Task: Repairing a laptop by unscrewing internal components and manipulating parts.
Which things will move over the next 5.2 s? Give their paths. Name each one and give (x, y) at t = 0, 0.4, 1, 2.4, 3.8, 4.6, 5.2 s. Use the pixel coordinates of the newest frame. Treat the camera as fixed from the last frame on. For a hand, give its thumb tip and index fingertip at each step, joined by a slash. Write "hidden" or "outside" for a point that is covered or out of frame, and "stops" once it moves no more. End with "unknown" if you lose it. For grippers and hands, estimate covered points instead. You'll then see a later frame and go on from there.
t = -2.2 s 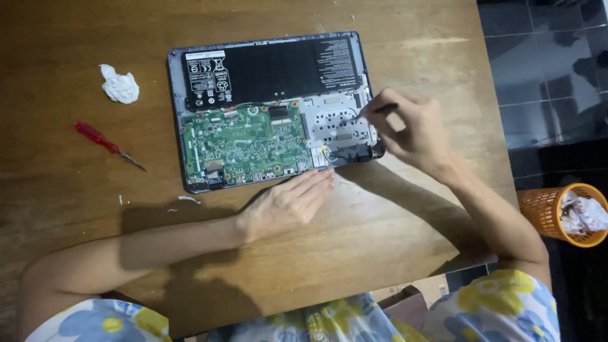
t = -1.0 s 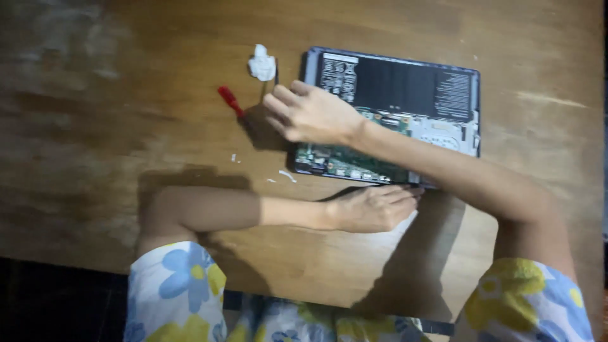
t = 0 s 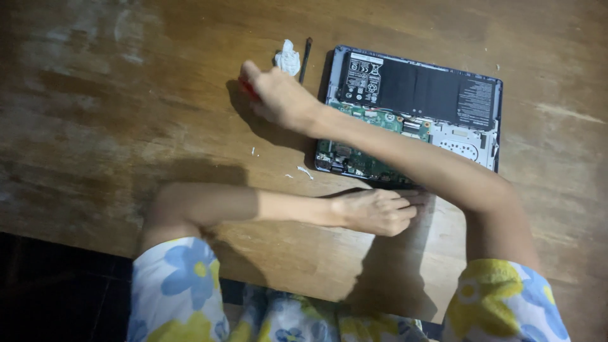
red-handled screwdriver: (255, 96) (366, 51) (354, 66) (355, 69) (350, 76) (346, 71) (348, 70)
left hand: (406, 211)/(393, 222) (320, 136)/(350, 119) (334, 90)/(346, 85) (353, 77)/(357, 72) (355, 78)/(346, 69) (345, 72)/(342, 70) (353, 73)/(345, 69)
right hand: (253, 99)/(251, 82) (360, 61)/(366, 56) (350, 73)/(357, 61) (355, 62)/(355, 58) (361, 68)/(353, 65) (355, 65)/(350, 66) (358, 63)/(351, 63)

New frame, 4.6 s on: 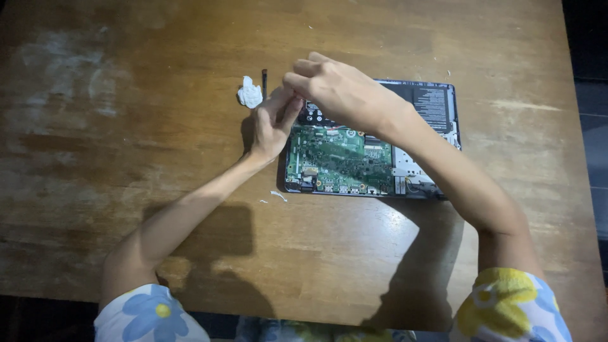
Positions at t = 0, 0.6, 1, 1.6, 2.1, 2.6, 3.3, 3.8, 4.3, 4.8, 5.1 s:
right hand: (304, 92)/(300, 94) (308, 89)/(301, 91) (303, 93)/(312, 94) (292, 90)/(306, 85) (316, 92)/(310, 91) (296, 93)/(307, 88) (320, 93)/(313, 92) (307, 94)/(310, 94) (306, 96)/(305, 91) (307, 95)/(314, 88) (309, 95)/(314, 88)

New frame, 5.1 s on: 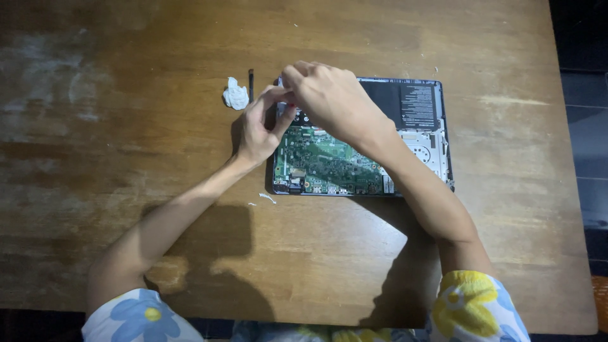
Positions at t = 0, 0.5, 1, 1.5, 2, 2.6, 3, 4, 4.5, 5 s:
red-handled screwdriver: (291, 101) (288, 100) (289, 103) (290, 100) (306, 81) (304, 83) (302, 87) (455, 104) (458, 110) (460, 111)
left hand: (293, 106)/(293, 94) (290, 104)/(291, 100) (291, 106)/(287, 101) (292, 105)/(291, 96) (272, 95)/(284, 76) (292, 100)/(292, 101) (284, 98)/(281, 101) (296, 100)/(296, 105) stops
right hand: (294, 95)/(298, 87) (293, 96)/(291, 97) (298, 97)/(289, 95) (285, 97)/(290, 86) (309, 73)/(311, 70) (315, 73)/(313, 68) (307, 76)/(312, 73) (465, 93)/(474, 96) (465, 96)/(472, 104) (468, 104)/(473, 104)

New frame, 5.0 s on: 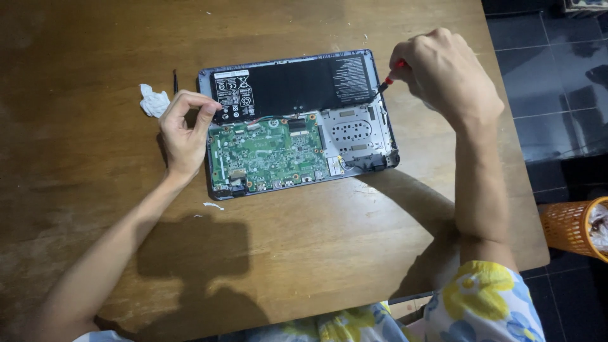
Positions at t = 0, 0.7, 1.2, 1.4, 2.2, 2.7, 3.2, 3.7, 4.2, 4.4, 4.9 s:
red-handled screwdriver: (389, 81) (393, 80) (388, 76) (398, 75) (395, 77) (395, 76) (397, 78) (398, 75) (396, 77) (399, 72) (398, 78)
left hand: (214, 103)/(216, 109) (386, 90)/(393, 84) (396, 89)/(391, 79) (397, 90)/(405, 78) (398, 92)/(400, 77) (398, 91)/(403, 79) (399, 92)/(399, 80) (399, 88)/(402, 79) stops
right hand: (395, 72)/(400, 71) (413, 73)/(405, 78) (391, 67)/(400, 63) (423, 72)/(407, 73) (408, 63)/(410, 64) (401, 71)/(397, 67) (403, 71)/(407, 61) (403, 66)/(403, 59) (409, 65)/(410, 64) (395, 72)/(405, 56) (410, 73)/(406, 71)

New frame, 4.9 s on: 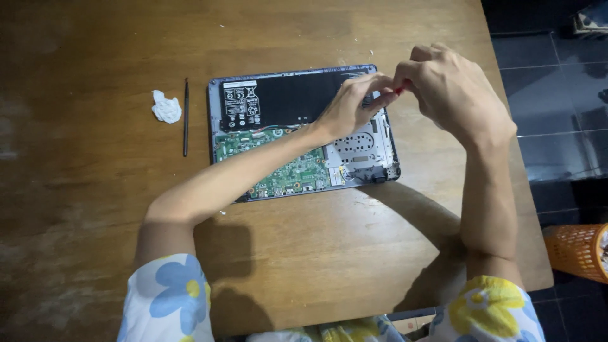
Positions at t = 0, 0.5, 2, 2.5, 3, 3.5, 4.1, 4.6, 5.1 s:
right hand: (408, 87)/(405, 85) (401, 87)/(401, 71) (389, 81)/(397, 79) (403, 82)/(401, 80) (400, 83)/(407, 83) (398, 83)/(396, 79) (387, 86)/(394, 69) (387, 85)/(397, 80) (387, 85)/(395, 83)

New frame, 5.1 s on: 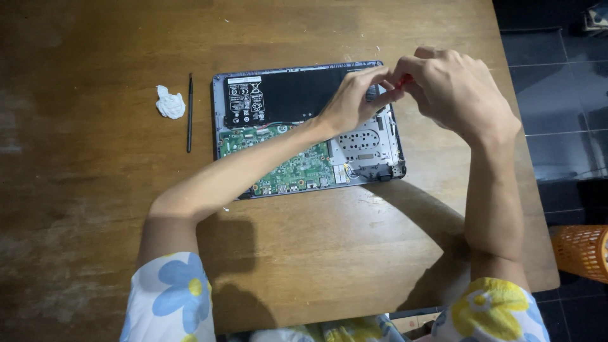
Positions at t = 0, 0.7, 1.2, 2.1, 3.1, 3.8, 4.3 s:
red-handled screwdriver: (400, 85) (390, 60) (385, 76) (346, 106) (331, 110) (331, 102) (327, 99)
left hand: (402, 98)/(405, 85) (364, 86)/(364, 76) (344, 76)/(353, 69) (336, 112)/(346, 97) (331, 119)/(339, 107) (336, 112)/(331, 114) (337, 113)/(334, 109)
right hand: (397, 82)/(405, 79) (406, 47)/(404, 49) (398, 62)/(398, 66) (357, 90)/(356, 98) (335, 100)/(337, 104) (333, 103)/(330, 102) (328, 106)/(324, 99)

